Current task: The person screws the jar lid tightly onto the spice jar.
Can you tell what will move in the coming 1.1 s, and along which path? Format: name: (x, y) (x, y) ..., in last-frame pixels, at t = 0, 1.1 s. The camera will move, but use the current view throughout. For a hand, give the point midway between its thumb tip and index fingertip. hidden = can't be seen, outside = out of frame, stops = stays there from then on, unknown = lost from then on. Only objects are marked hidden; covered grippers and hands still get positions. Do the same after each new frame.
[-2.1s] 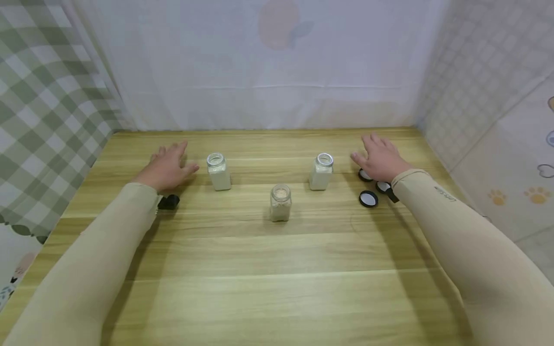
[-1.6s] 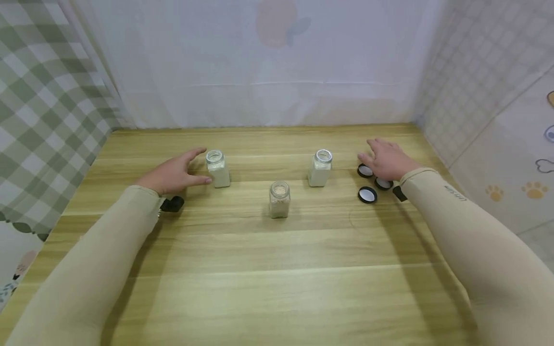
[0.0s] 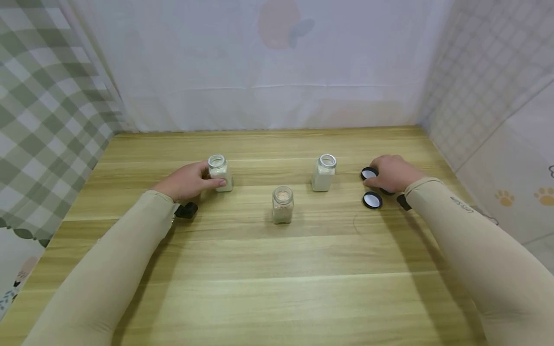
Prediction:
black jar lid with white liner: (370, 174) (355, 135)
right hand: (375, 177) (357, 140)

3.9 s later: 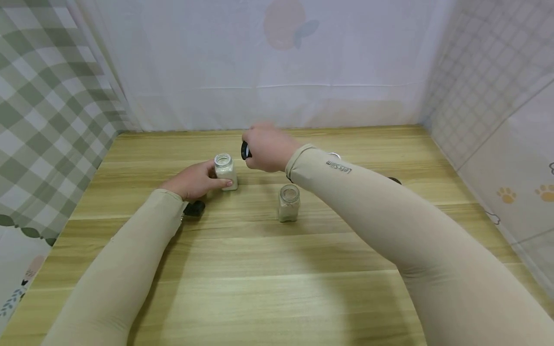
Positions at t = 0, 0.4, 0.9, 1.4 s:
black jar lid with white liner: (246, 150) (240, 153) (240, 151) (235, 157)

